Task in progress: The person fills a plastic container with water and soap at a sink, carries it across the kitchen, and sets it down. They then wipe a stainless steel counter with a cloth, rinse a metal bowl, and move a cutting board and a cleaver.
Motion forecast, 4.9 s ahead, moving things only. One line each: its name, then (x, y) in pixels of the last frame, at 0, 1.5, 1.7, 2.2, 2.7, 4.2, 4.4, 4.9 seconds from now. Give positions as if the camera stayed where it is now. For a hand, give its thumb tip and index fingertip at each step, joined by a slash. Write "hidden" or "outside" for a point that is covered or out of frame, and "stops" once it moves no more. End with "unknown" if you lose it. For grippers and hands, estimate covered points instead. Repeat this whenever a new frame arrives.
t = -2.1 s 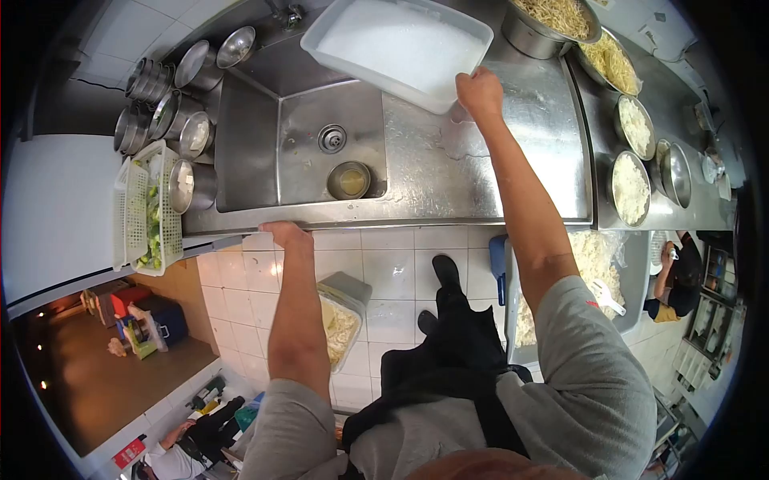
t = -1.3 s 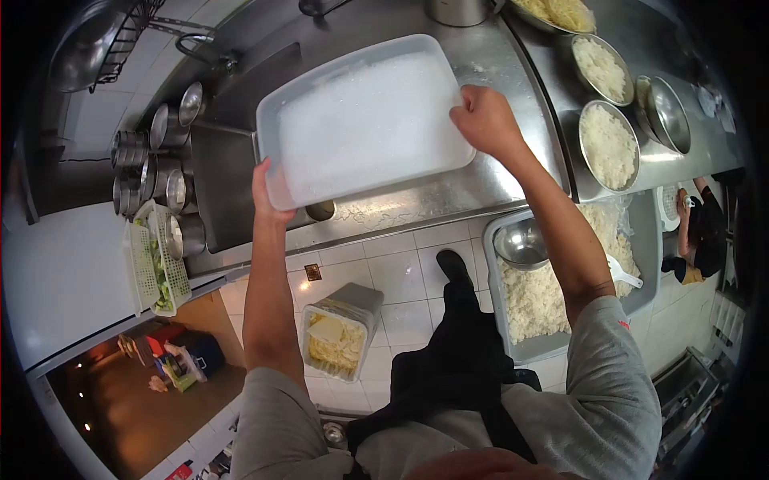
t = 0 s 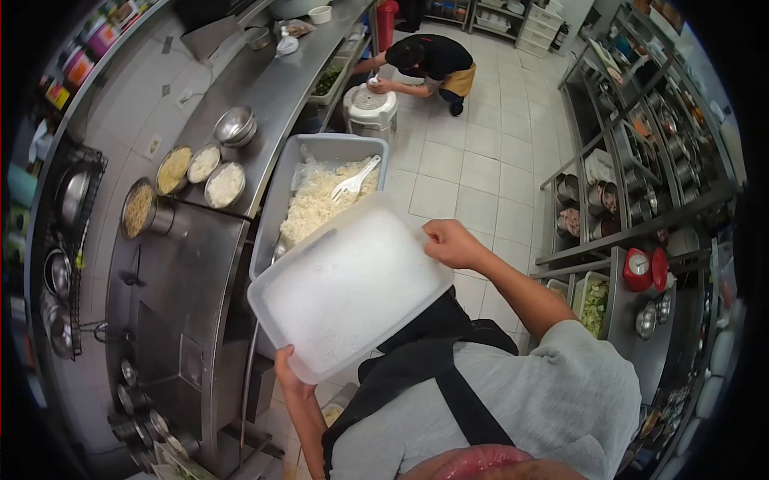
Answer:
translucent plastic container: (351, 286) (603, 26) (610, 34) (606, 25) (613, 25) (618, 92) (613, 98) (601, 111)
left hand: (289, 347)/(297, 327) (516, 83)/(518, 93) (526, 79)/(528, 89) (546, 57)/(545, 66) (570, 50)/(569, 58) (622, 97)/(630, 99) stops
right hand: (430, 247)/(439, 243) (591, 119)/(581, 128) (596, 111)/(586, 118) (597, 102)/(591, 106) (603, 98)/(599, 100) (593, 108)/(591, 116) (584, 115)/(582, 122) (565, 127)/(564, 132)

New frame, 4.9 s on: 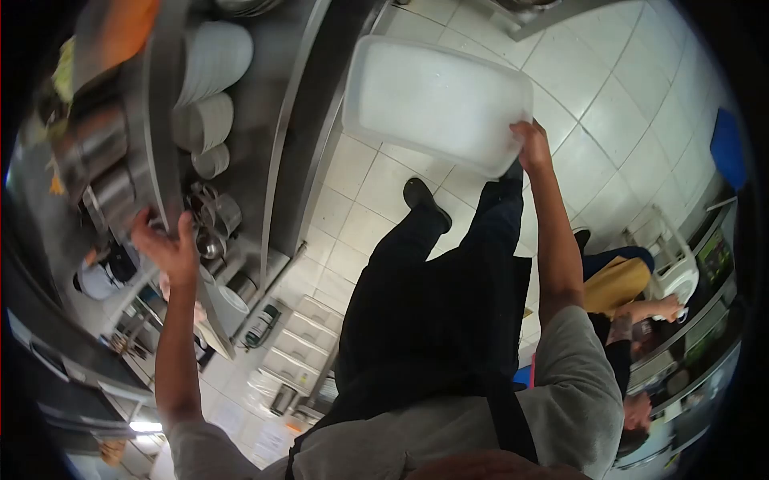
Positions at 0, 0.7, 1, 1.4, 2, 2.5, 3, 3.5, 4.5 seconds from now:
translucent plastic container: (437, 104) (379, 47) (330, 28) (300, 15) (227, 24) hidden hidden hidden hidden
pink cloth: (180, 289) (180, 289) (180, 289) (180, 289) (180, 289) (180, 289) (180, 289) (174, 280) (167, 267)
white cutting board: (197, 323) (197, 323) (197, 323) (197, 323) (197, 323) (197, 323) (197, 323) (211, 306) (201, 311)
left hand: (188, 214)/(147, 209) (186, 215)/(145, 208) (183, 217)/(145, 207) (183, 215)/(142, 204) (174, 215)/(133, 209) (148, 279)/(125, 268) (213, 366)/(214, 369) (211, 349)/(216, 351) (222, 367)/(221, 359)
right hand: (515, 125)/(509, 115) (427, 63)/(443, 59) (376, 38)/(396, 36) (344, 18)/(371, 19) (361, 208)/(362, 190) (294, 278)/(301, 248) (189, 351)/(180, 344) (171, 313)/(166, 309) (155, 311)/(146, 303)

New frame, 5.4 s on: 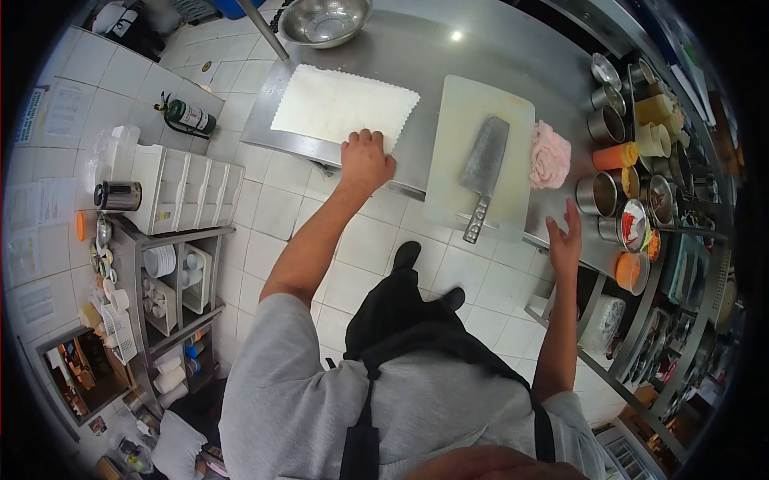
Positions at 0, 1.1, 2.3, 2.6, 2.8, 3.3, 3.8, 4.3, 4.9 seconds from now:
white cloth: (345, 108) (298, 150) (376, 139) (392, 85) (394, 63) (389, 51) (308, 60) (265, 68) (300, 98)
steel colander bowl: (326, 19) (326, 19) (326, 19) (326, 19) (326, 19) (318, 46) (192, 155) (175, 155) (171, 131)
left hand: (382, 153)/(375, 145) (229, 163)/(255, 159) (234, 201)/(246, 203) (273, 116)/(285, 120) (294, 48)/(298, 57) (290, 72)/(293, 74) (178, 193)/(181, 190) (165, 192)/(166, 190) (159, 166)/(159, 164)
right hand: (550, 219)/(569, 200) (435, 305)/(431, 285) (362, 143)/(400, 138) (383, 89)/(404, 87) (388, 78)/(401, 64) (386, 62)/(403, 44) (295, 71)/(305, 54) (274, 70)/(269, 58) (333, 120)/(329, 97)

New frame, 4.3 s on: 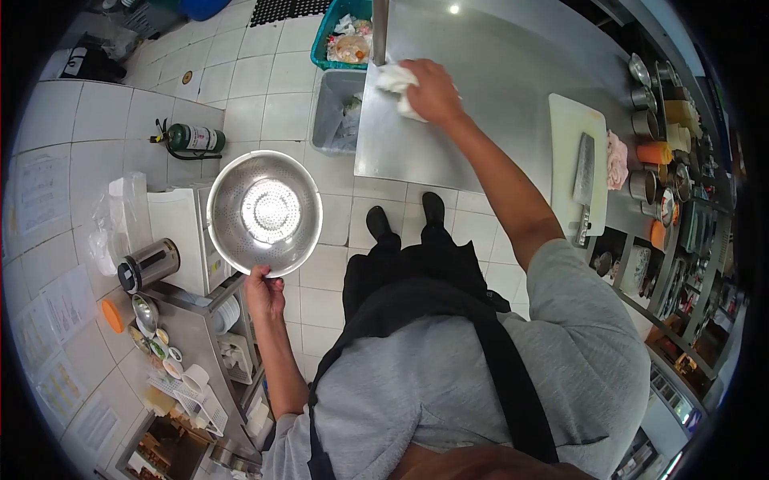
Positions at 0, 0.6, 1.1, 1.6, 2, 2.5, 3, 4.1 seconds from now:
white cloth: (404, 89) (496, 151) (365, 161) (520, 163) (480, 38) (402, 94) (532, 173) (549, 247)
steel colander bowl: (264, 214) (253, 184) (260, 183) (269, 196) (283, 237) (301, 202) (351, 156) (451, 19)
left hand: (265, 264)/(264, 262) (250, 236)/(246, 233) (255, 241)/(254, 228) (267, 249)/(264, 246) (292, 288)/(288, 284) (304, 255)/(303, 254) (321, 217)/(318, 210) (437, 48)/(432, 44)
right hand: (407, 90)/(395, 71) (509, 166)/(509, 143) (359, 180)/(349, 169) (506, 171)/(526, 150) (460, 32)/(479, 19) (397, 111)/(380, 95) (522, 192)/(525, 168) (549, 255)/(551, 237)

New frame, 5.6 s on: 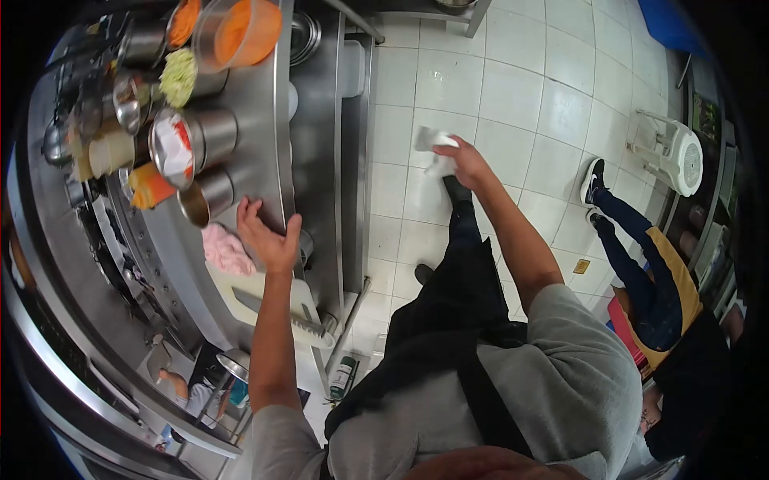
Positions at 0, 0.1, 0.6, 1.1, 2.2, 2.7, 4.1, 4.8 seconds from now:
white cutting board: (267, 306) (267, 306) (267, 306) (267, 306) (267, 306) (266, 301) (276, 335) (331, 407)
steel cleaver: (267, 308) (267, 308) (267, 308) (267, 308) (267, 308) (267, 308) (276, 325) (299, 401)
white cloth: (437, 150) (417, 125) (351, 70) (350, 70) hidden hidden hidden hidden
left hand: (296, 213)/(260, 202) (301, 212)/(260, 199) (301, 206)/(256, 190) (295, 205)/(255, 193) (310, 344)/(298, 331) (309, 347)/(317, 334) (301, 376)/(301, 370) (352, 443)/(349, 437)
right hand: (435, 149)/(437, 138) (412, 125)/(414, 113) (346, 55)/(345, 57) (354, 60)/(356, 65) (391, 213)/(394, 203) (294, 319)/(296, 298) (297, 369)/(273, 349) (307, 422)/(299, 419)

